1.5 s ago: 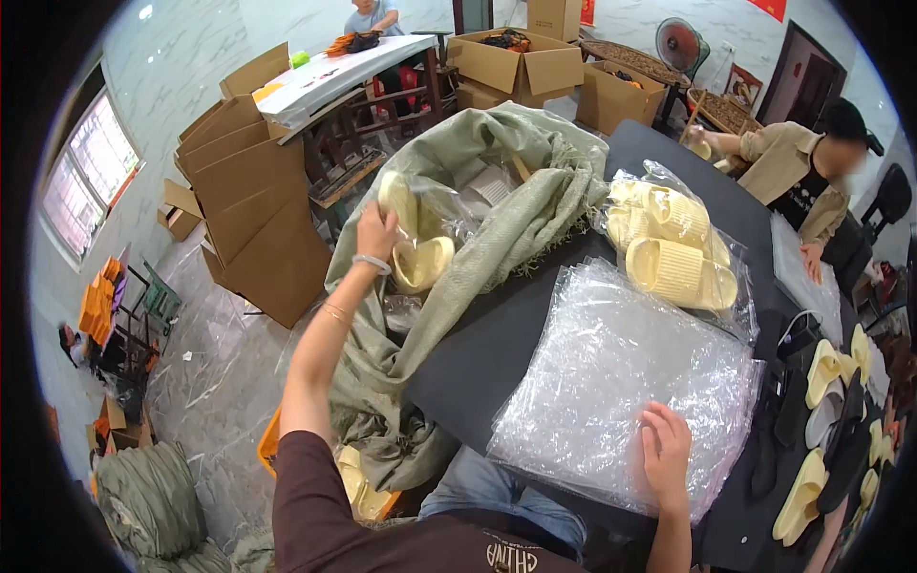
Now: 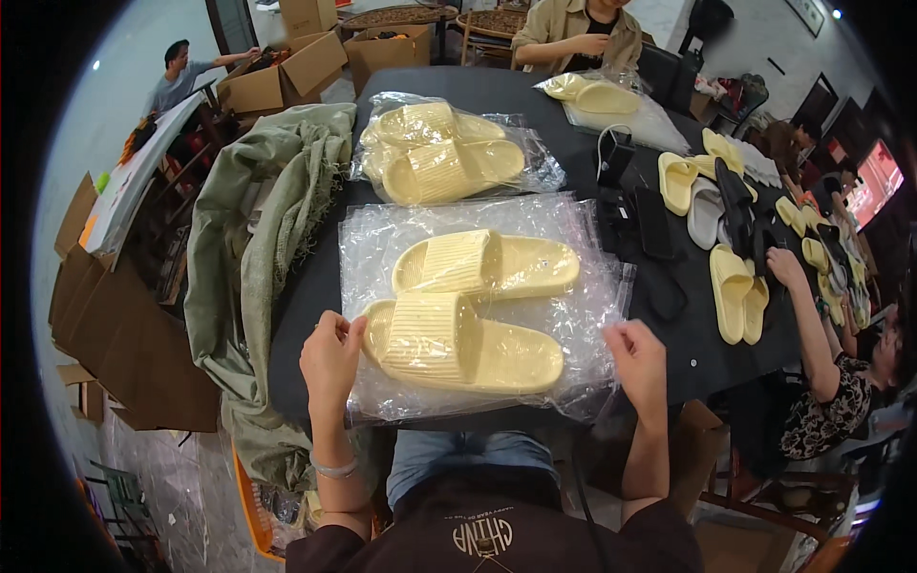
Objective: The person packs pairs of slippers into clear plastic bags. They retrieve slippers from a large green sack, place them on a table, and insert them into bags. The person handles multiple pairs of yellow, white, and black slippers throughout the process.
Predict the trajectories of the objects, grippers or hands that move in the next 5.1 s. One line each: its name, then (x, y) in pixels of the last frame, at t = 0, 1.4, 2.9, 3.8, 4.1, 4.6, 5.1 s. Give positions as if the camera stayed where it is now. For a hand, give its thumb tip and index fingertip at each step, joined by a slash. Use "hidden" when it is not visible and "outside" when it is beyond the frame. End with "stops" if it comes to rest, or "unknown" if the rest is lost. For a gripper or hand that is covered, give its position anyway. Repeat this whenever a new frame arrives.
pair of yellow slippers: (473, 308) (476, 304) (418, 249) (517, 280) (519, 279) (433, 334) (407, 262)
clear plastic bag: (480, 315) (456, 313) (409, 360) (409, 360) (431, 311) (463, 279) (468, 311)
left hand: (353, 321)/(343, 331) (417, 363)/(378, 325) (382, 228)/(375, 229) (400, 259)/(386, 242) (431, 389)/(416, 349) (444, 421)/(431, 400) (439, 418)/(431, 392)
right hand: (613, 332)/(614, 324) (565, 316)/(547, 289) (482, 233)/(473, 226) (514, 262)/(533, 262) (517, 254)/(537, 255) (443, 321)/(428, 308) (391, 255)/(402, 244)

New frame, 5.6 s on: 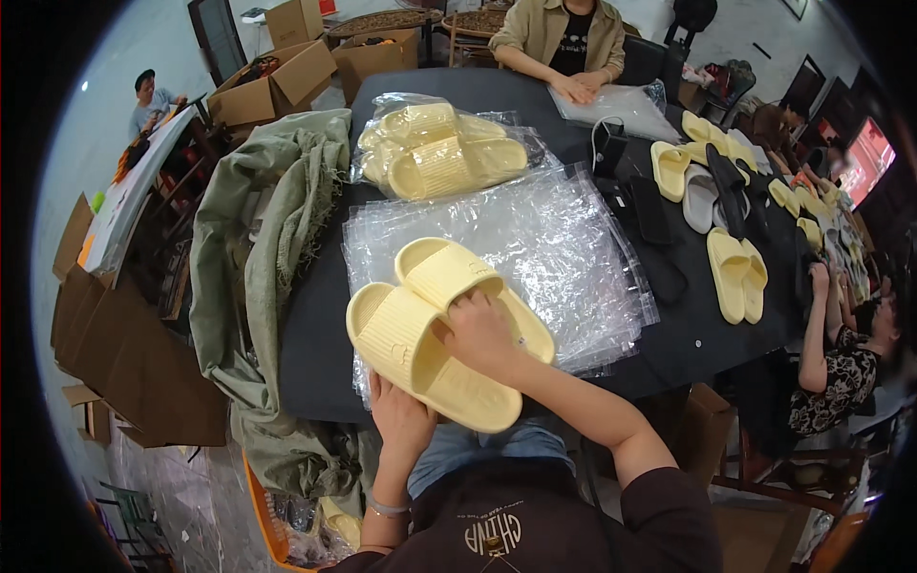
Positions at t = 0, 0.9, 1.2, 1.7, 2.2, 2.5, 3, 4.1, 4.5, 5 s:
pair of yellow slippers: (449, 329) (501, 276) (477, 286) (558, 275) (730, 223) (733, 248) stops
clear plastic bag: (504, 279) (475, 295) stops
left hand: (439, 385)/(419, 355) (392, 335)/(378, 304) (406, 302)/(385, 270) (407, 302)/(385, 270) (405, 302)/(383, 272) (403, 306)/(380, 274) (362, 264)/(337, 253) (350, 257)/(328, 251) (421, 347)/(417, 297) (431, 350)/(418, 307)
right hand: (441, 323)/(454, 311) (503, 260)/(516, 253) (475, 266)/(490, 263) (563, 243)/(576, 249) (751, 197)/(761, 206) (667, 202)/(674, 188) (556, 286)/(589, 249) (530, 259)/(544, 226) (496, 291)/(511, 255) (504, 287)/(514, 254)

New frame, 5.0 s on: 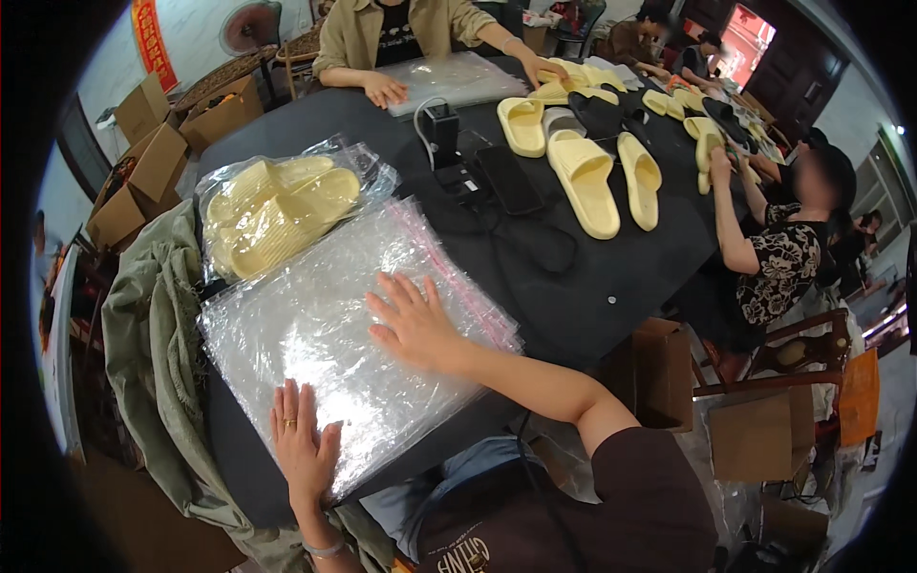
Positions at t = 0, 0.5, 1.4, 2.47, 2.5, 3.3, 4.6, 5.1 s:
pair of light gray slippers: hidden hidden hidden hidden hidden hidden (248, 374) (336, 379)
clear plastic bag: hidden hidden hidden hidden hidden (177, 468) (238, 363) (338, 373)
left hand: (335, 425)/(305, 388) (337, 426)/(306, 390) (321, 425)/(307, 398) (257, 475)/(256, 468) (250, 476)/(248, 474) (164, 464)/(166, 471) (355, 440)/(327, 395) (260, 344)/(228, 323)
right hand: (375, 332)/(373, 293) (291, 368)/(280, 340) (316, 374)/(303, 363) (320, 368)/(303, 357) (319, 369)/(303, 359) (311, 376)/(304, 366) (350, 320)/(303, 323) (399, 350)/(404, 300)

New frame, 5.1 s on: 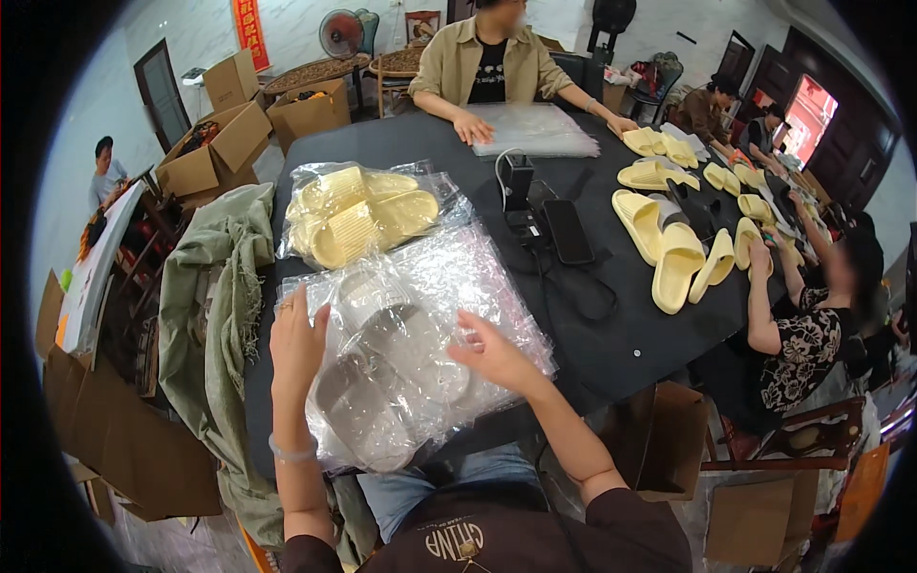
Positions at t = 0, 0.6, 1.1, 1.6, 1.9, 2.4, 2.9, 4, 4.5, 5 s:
pair of light gray slippers: (384, 365) (388, 348) (419, 341) (411, 348) (411, 325) (409, 335) (416, 343) (412, 334) (469, 308) (571, 216)
clear plastic bag: (390, 358) (389, 341) (411, 344) (410, 351) (412, 331) (411, 344) (416, 350) (401, 346) (400, 350) (407, 344)
left hand: (329, 315)/(305, 291) (285, 307)/(291, 316) (318, 322)/(321, 331) (315, 326)/(320, 346) (306, 324)/(310, 344) (316, 366)/(309, 359) (332, 422)/(302, 394) (331, 415)/(317, 399) (346, 376)/(322, 346) (328, 352)/(321, 329)
right hand: (449, 350)/(462, 313) (475, 313)/(479, 279) (513, 318)/(519, 308) (497, 353)/(487, 353) (526, 312)/(525, 297) (529, 381)/(536, 359) (566, 327)/(545, 320) (430, 328)/(422, 312) (479, 313)/(474, 295) (586, 215)/(587, 199)

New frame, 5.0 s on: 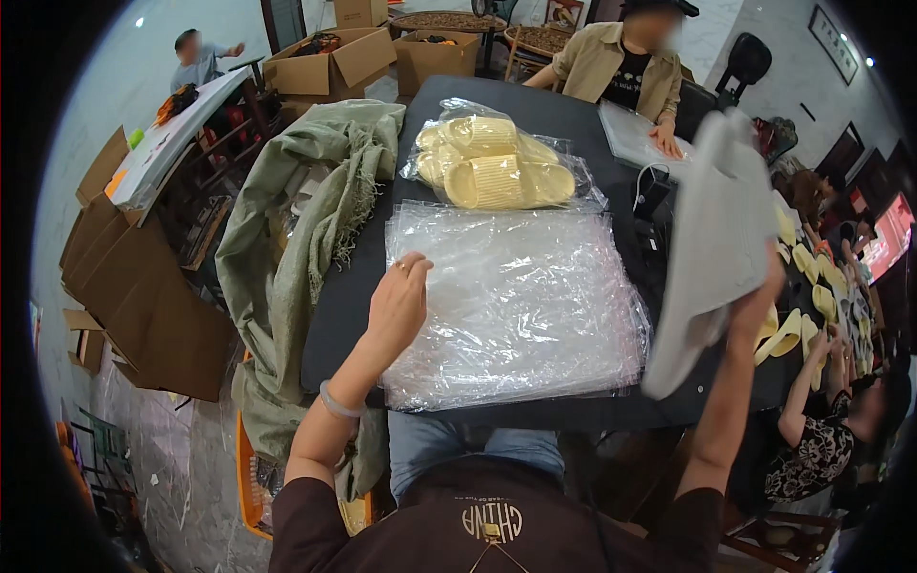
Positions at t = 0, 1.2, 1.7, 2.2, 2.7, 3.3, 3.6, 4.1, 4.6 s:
pair of light gray slippers: (716, 244) (552, 299) (639, 297) (703, 343) (712, 325) stops
left hand: (426, 287)/(427, 263) (433, 253)/(423, 226) (426, 253)/(407, 226) (428, 254)/(409, 226) (430, 253)/(410, 226) (444, 269)/(431, 236) (441, 338)/(425, 295) (353, 477)/(350, 471) (270, 274)/(273, 262)
right hand: (726, 247)/(728, 234) (559, 285)/(569, 272) (655, 288)/(667, 276) (716, 332)/(725, 323) (720, 319)/(735, 312) (511, 305)/(509, 276) (503, 312)/(504, 280) (517, 301)/(511, 277) (521, 305)/(514, 279)

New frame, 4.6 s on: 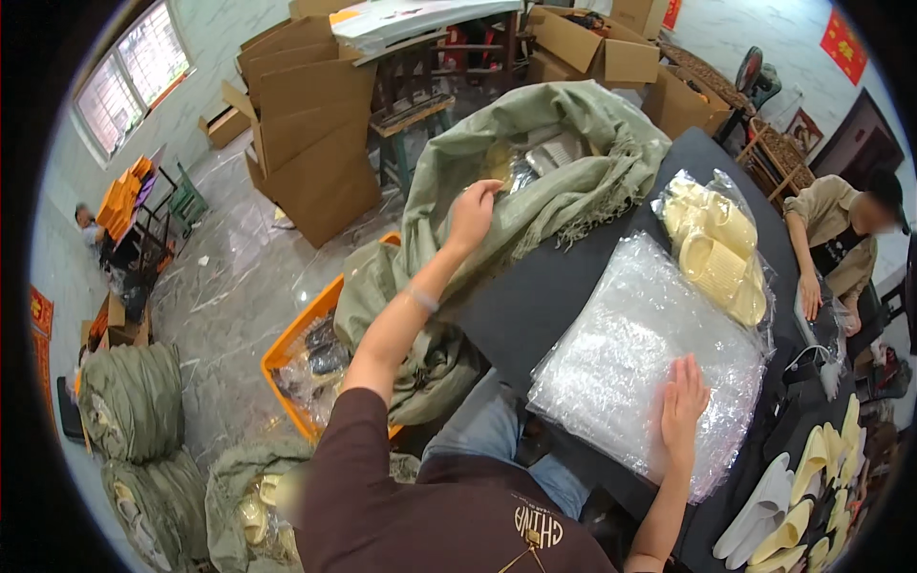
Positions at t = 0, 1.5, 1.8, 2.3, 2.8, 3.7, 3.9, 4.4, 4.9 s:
pair of light gray slippers: hidden (485, 107) (471, 52) (678, 241) (678, 399) (674, 381) (676, 384) (667, 380) (720, 417)
clear plastic bag: hidden (491, 108) (487, 55) (706, 248) (672, 400) (670, 390) (660, 384) stops
left hand: (488, 199)/(497, 190) (453, 74)/(457, 77) (393, 40)/(401, 36) (547, 222)/(575, 210) (607, 372)/(607, 354) (555, 377)/(573, 350) (563, 373)/(579, 351) (591, 362)/(605, 327) (590, 361)/(600, 326)
right hand: (670, 388)/(680, 364) (645, 375)/(664, 353) (645, 374)/(663, 352) (697, 372)/(704, 355) (748, 427)/(739, 415) (755, 435)/(747, 431) (754, 439)/(745, 428) (669, 386)/(678, 354) (722, 418)/(728, 407)

